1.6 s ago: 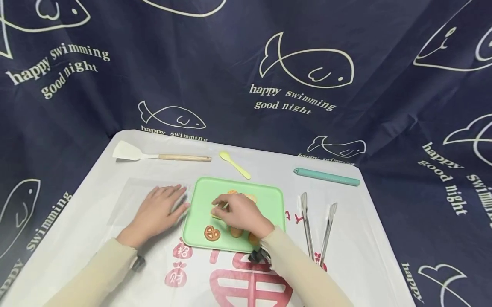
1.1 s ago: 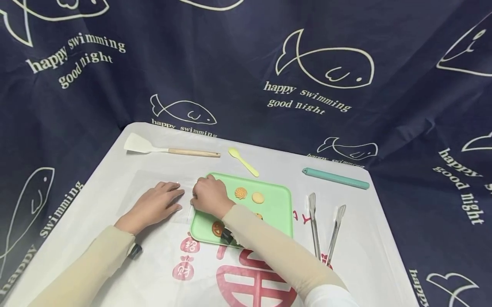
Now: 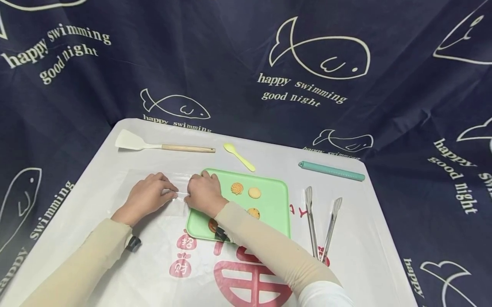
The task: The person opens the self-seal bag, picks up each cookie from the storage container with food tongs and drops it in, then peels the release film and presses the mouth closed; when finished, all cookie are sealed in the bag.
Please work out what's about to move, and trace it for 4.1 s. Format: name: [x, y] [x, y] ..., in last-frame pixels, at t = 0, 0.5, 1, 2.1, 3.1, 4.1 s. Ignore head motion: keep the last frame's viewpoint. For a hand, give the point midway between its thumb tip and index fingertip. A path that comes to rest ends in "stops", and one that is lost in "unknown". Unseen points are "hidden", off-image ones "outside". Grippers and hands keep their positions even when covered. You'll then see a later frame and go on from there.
clear self-seal bag: [154, 189] [156, 188] [158, 186] [171, 188] stops
metal food tongs: [322, 224] [322, 224] [322, 224] [325, 229] [318, 216] [278, 197]
left hand: [179, 194] [177, 187] [172, 181] [177, 184] [183, 190] [184, 189]
right hand: [193, 199] [193, 198] [192, 190] [338, 235] [327, 220] [289, 202]

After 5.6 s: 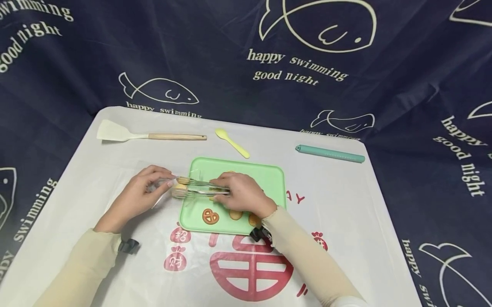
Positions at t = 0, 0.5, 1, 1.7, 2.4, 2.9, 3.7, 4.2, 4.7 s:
metal food tongs: [201, 188] [195, 188] [262, 193] [291, 207] [290, 205] [291, 204] [289, 201] stops
plain round cookie: [181, 188] [172, 193] stops
swirl butter cookie: [254, 220] [254, 220] [254, 220] [260, 209] [261, 202] [261, 200] [262, 197] stops
right hand: [215, 191] [208, 191] [273, 198] [305, 214] [303, 213] [303, 212] [303, 208] stops

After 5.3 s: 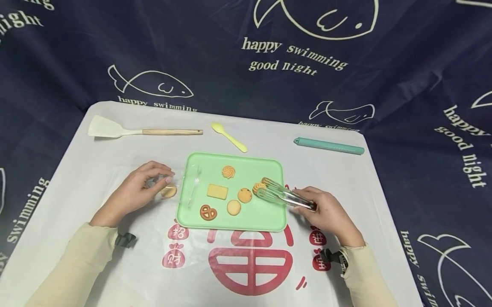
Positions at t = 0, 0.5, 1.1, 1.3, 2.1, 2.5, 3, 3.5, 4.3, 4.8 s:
metal food tongs: [287, 195] [260, 192] [197, 186] [186, 186] [218, 185] [263, 197] [271, 195] [279, 189] stops
plain round cookie: [168, 191] [168, 191] [166, 192] [163, 192] [154, 195] stops
swirl butter cookie: [259, 188] [232, 188] [174, 186] [169, 188] stops
chocolate chip cookie: [244, 195] [244, 195] [244, 195] [244, 195] [244, 195] [244, 195] [245, 192] [250, 183] stops
right hand: [298, 201] [272, 198] [214, 187] [200, 186] [232, 189] [275, 203] [284, 199] [290, 195] stops

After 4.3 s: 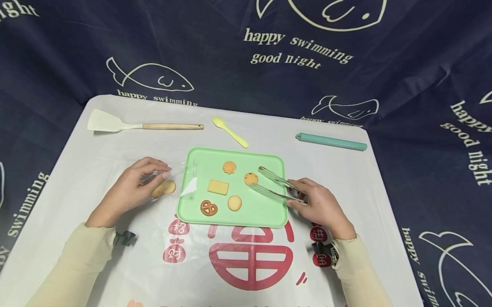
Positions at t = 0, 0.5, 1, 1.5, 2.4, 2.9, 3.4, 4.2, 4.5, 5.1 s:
metal food tongs: [280, 187] [280, 186] [279, 186] [272, 185] [269, 186] [268, 186] [267, 192] [255, 184] [227, 180] [187, 176]
chocolate chip cookie: [251, 179] [251, 177] [251, 176] [250, 178] [247, 181] [243, 186] [243, 187] [232, 179] [202, 178] [166, 178]
right hand: [292, 192] [292, 190] [292, 190] [286, 189] [280, 192] [279, 192] [279, 197] [268, 191] [240, 185] [199, 179]

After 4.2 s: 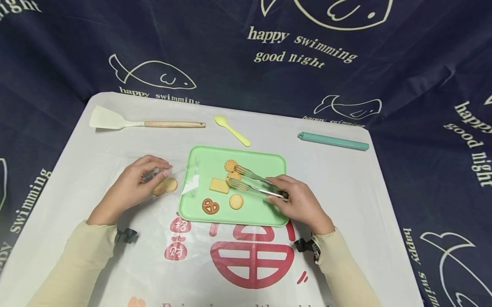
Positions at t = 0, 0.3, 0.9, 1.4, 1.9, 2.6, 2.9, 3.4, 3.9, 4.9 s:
metal food tongs: [258, 183] [229, 179] [190, 175] [211, 175] [254, 195] [269, 192] [269, 191] [264, 191] [272, 187] [267, 187]
chocolate chip cookie: [234, 177] [204, 177] [168, 176] [169, 174] [172, 177] stops
plain round cookie: [236, 201] [236, 201] [236, 201] [236, 201] [236, 201] [240, 189] [240, 188] [240, 187] [244, 182] [243, 181]
right hand: [270, 190] [242, 184] [202, 177] [224, 179] [266, 200] [281, 197] [281, 197] [275, 196] [284, 193] [279, 193]

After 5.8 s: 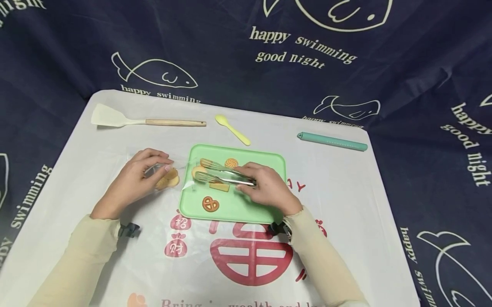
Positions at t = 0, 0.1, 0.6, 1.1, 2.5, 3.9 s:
metal food tongs: [225, 174] [218, 174] [200, 175] [237, 166] [270, 171] [264, 171]
plain round cookie: [198, 172] [193, 172] [177, 175] stops
swirl butter cookie: [231, 164] [231, 164] [231, 164] [231, 164] [245, 165] [240, 165]
right hand: [239, 179] [233, 178] [215, 178] [249, 171] [282, 176] [276, 176]

